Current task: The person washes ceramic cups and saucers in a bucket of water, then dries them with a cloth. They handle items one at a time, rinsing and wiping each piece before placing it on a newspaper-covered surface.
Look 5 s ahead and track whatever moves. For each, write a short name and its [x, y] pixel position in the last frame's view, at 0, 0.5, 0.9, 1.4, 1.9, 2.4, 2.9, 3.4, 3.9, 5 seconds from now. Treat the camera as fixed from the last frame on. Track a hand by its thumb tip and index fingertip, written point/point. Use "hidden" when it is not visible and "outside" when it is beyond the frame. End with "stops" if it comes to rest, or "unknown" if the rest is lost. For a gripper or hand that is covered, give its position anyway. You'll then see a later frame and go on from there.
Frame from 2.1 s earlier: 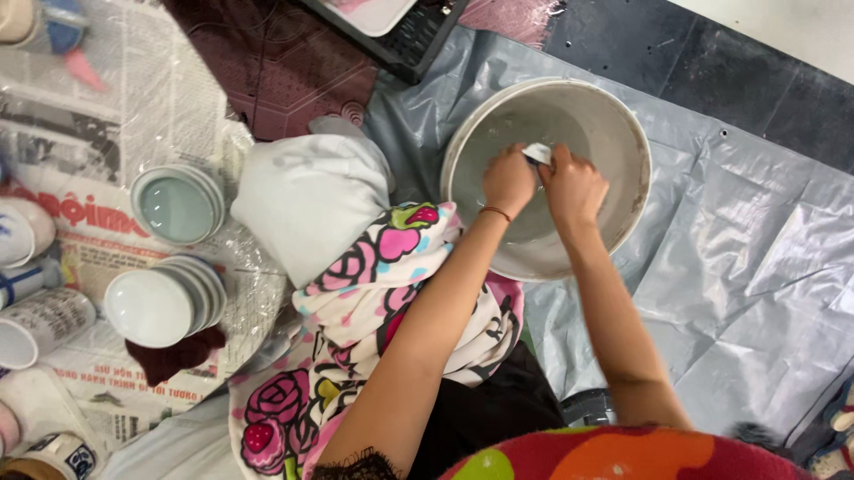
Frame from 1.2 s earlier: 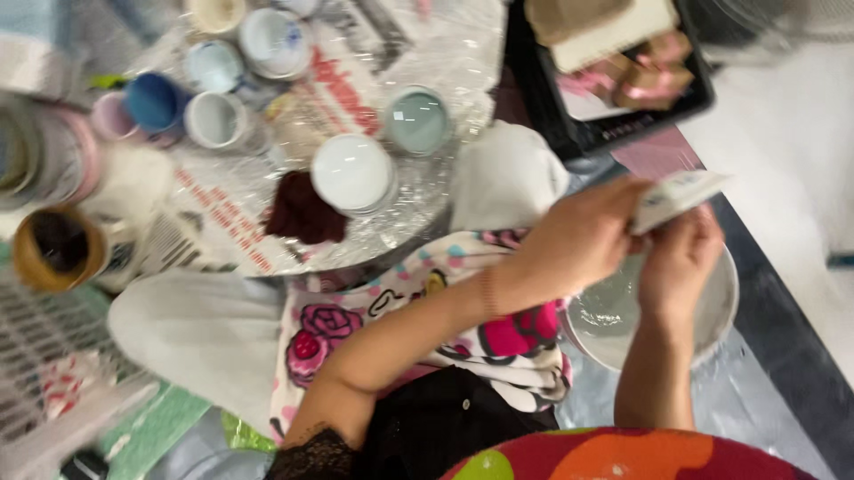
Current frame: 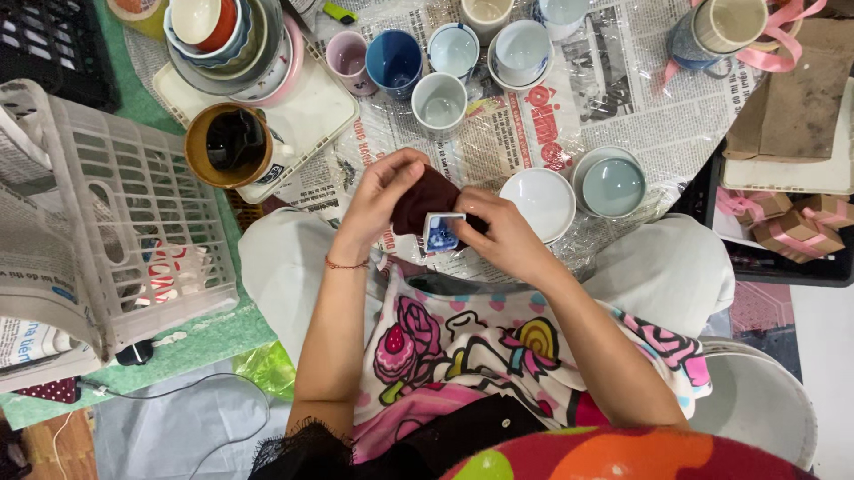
small square blue-and-white dish: [443, 232] [453, 231] [454, 216] [443, 188] [461, 187] [479, 212] [470, 221] [472, 180] [452, 167] hidden
dark maroon cloth: [424, 203] [417, 249] [430, 233] [428, 209] [431, 206] [463, 223] [456, 223] [454, 203] [436, 189] [450, 191]
left hand: [417, 167]/[427, 171] [417, 248]/[446, 213] [445, 215]/[472, 191] [409, 168]/[451, 167] [447, 161]/[481, 148] [471, 207]/[492, 207] [481, 245]/[491, 216] [454, 165]/[497, 165] [424, 173]/[458, 162] [440, 175]/[449, 154]
right hand: [451, 224]/[460, 219] [462, 225]/[470, 224] [465, 218]/[486, 218] [498, 194]/[495, 179] [496, 203]/[495, 192] [496, 216]/[496, 194] [501, 222]/[480, 190] [493, 205]/[503, 194] [445, 228]/[445, 187] [469, 211]/[461, 192]

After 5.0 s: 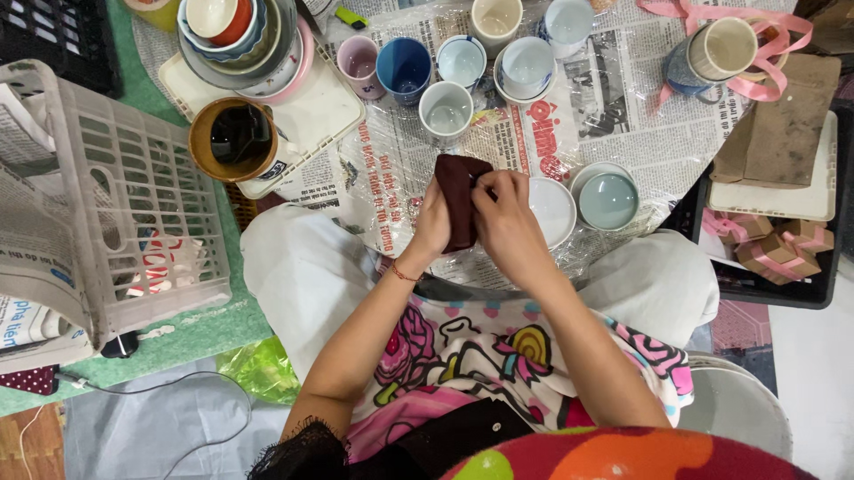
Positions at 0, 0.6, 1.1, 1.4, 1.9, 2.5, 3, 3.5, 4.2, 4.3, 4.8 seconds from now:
small square blue-and-white dish: hidden [464, 190] [479, 184] [479, 183] [456, 175] [474, 183] [467, 179] [365, 158] [205, 125] [212, 134] [229, 137]
dark maroon cloth: [458, 197] [448, 192] [465, 197] [465, 198] [446, 194] [465, 193] [458, 194] [428, 195] [362, 174] [349, 181] [349, 179]
left hand: [448, 182]/[457, 164] [435, 171]/[459, 164] [453, 183]/[476, 170] [457, 182]/[478, 174] [437, 163]/[469, 158] [454, 179]/[464, 158] [441, 173]/[462, 158] [412, 175]/[421, 150] [334, 169]/[352, 151] [316, 168]/[332, 159] [319, 164]/[329, 151]
right hand: [478, 217]/[472, 198] [464, 240]/[471, 229] [484, 200]/[499, 194] [490, 181]/[507, 173] [458, 208]/[457, 192] [489, 186]/[496, 185] [473, 221]/[462, 201] [429, 197]/[428, 181] [220, 117]/[218, 101] [223, 126]/[221, 111] [234, 128]/[227, 108]

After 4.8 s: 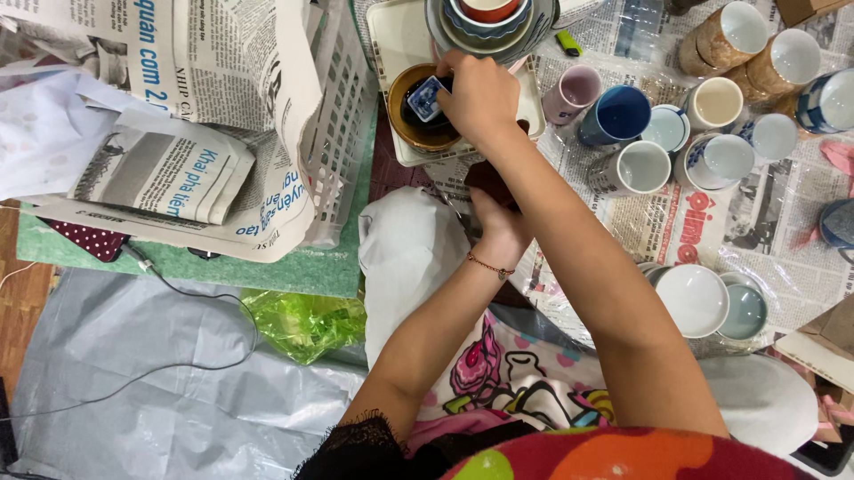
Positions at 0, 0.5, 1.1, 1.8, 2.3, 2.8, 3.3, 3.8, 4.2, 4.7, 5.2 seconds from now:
dark maroon cloth: [491, 181] [518, 160] [589, 247] [630, 258] [606, 258] stops
stack of white bowls: [689, 301] [689, 301] [689, 301] [689, 301] [684, 301] [665, 297] [683, 285] [693, 280] [727, 286] stops
left hand: [486, 158]/[510, 152] [489, 150]/[522, 134] [562, 198]/[584, 181] [644, 256]/[659, 256] [648, 299]/[600, 307] [642, 295]/[618, 287] [654, 282]/[648, 276] [646, 280]/[632, 253] [654, 275]/[657, 248] [658, 248]/[670, 233] [627, 210]/[629, 185]
right hand: [440, 94]/[445, 73] [528, 144]/[549, 106] [635, 249]/[640, 229] [788, 295]/[798, 281] [730, 299]/[747, 287] [684, 281]/[703, 270] [681, 261]/[696, 249] [695, 258]/[700, 246] [720, 248]/[726, 237] [705, 204]/[731, 178] [684, 184]/[703, 155]

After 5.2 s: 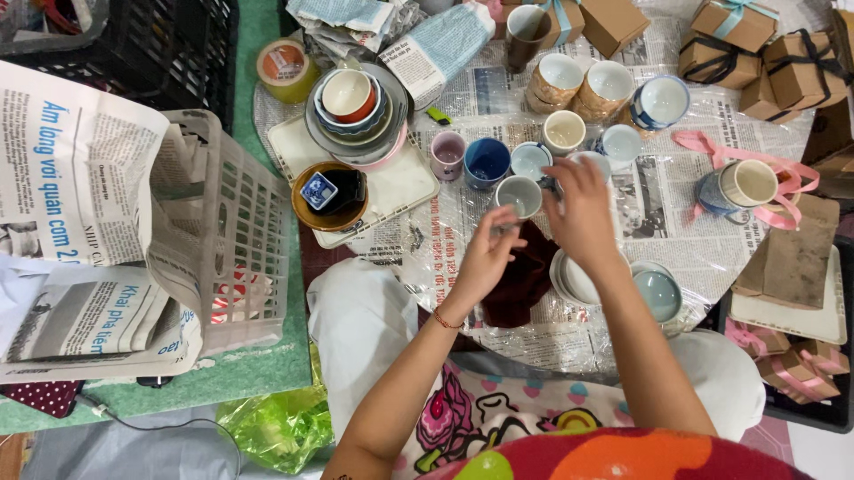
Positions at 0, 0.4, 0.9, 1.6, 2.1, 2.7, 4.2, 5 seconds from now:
white patterned cup: [518, 199] [512, 194] [517, 189] [517, 189] [517, 189] [550, 199] [705, 217] [681, 208]
cream ribbed mug: [749, 183] [749, 183] [749, 183] [749, 183] [749, 183] [749, 183] [749, 183] [791, 187]
left hand: [514, 231]/[511, 210] [482, 220]/[485, 195] [469, 222]/[475, 202] [435, 195]/[442, 174] [476, 209]/[485, 192] [503, 232]/[506, 184] [663, 236]/[672, 182] [656, 236]/[671, 178]
right hand: [545, 198]/[548, 171] [494, 226]/[514, 170] [462, 174]/[464, 153] [499, 144]/[504, 129] [550, 191]/[532, 165] [524, 229]/[532, 214] [686, 224]/[689, 215] [769, 185]/[842, 181]

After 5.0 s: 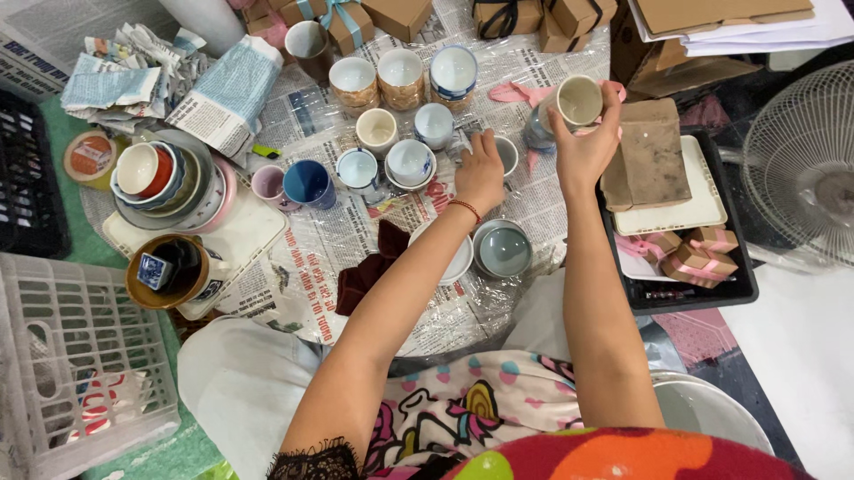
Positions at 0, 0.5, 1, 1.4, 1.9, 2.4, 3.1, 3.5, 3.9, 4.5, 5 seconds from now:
white patterned cup: [500, 157] [492, 154] [483, 150] [483, 150] [483, 150] [483, 150] hidden hidden hidden hidden hidden
cream ribbed mug: [575, 103] [537, 182] [525, 182] stops
blue-grey mug with handle: [542, 127] [542, 127] [542, 127] [561, 129] [710, 360] [613, 418] [600, 390] [600, 385] [602, 380] [605, 377] [617, 386]
left hand: [500, 189]/[486, 132] [517, 207]/[537, 138] [513, 215]/[534, 155] [534, 219]/[537, 156] [691, 352]/[694, 314] [636, 403]/[626, 419] [596, 379]/[591, 371] [589, 379]/[579, 369] [601, 377]/[595, 370] [602, 370]/[595, 358] [605, 382]/[597, 377]
right hand: [549, 111]/[605, 83] [520, 192]/[561, 147] [560, 164]/[571, 131] [561, 152]/[571, 141] [688, 375]/[701, 370] [639, 420]/[636, 422] [621, 389]/[622, 375] [626, 379]/[629, 375] [628, 375]/[627, 364] [630, 384]/[630, 368] [644, 383]/[642, 374]

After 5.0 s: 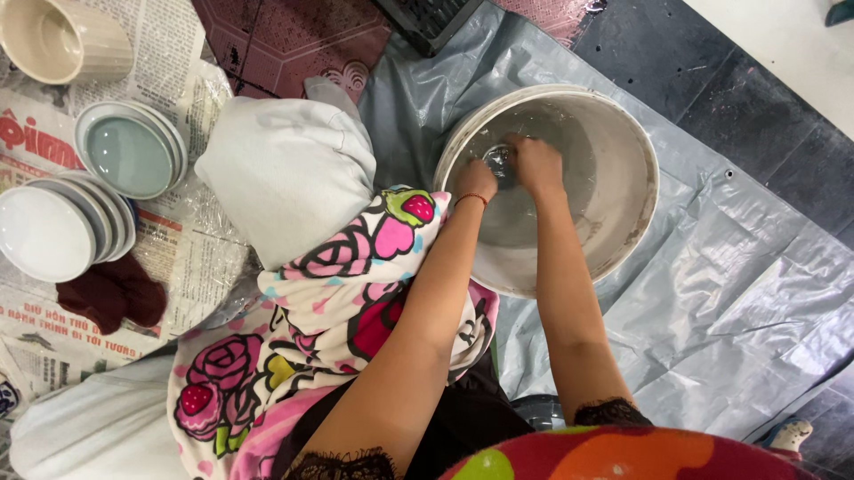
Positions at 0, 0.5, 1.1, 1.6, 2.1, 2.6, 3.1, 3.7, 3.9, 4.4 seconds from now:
left hand: [481, 170]/[474, 165] [479, 167]/[473, 154] [489, 163]/[479, 146] [487, 145]/[475, 144] [495, 145]/[476, 141] [480, 133]/[473, 159] [499, 148]/[468, 136] [476, 145]/[483, 157] [491, 132]/[480, 121] [506, 184]/[501, 135]
right hand: [513, 156]/[509, 145] [515, 167]/[514, 154] [515, 148]/[525, 110] [487, 190]/[497, 147] [480, 196]/[486, 183] [486, 152]/[494, 152] [501, 142]/[494, 152] [492, 160]/[500, 176] [506, 137]/[499, 143] [508, 144]/[496, 149]

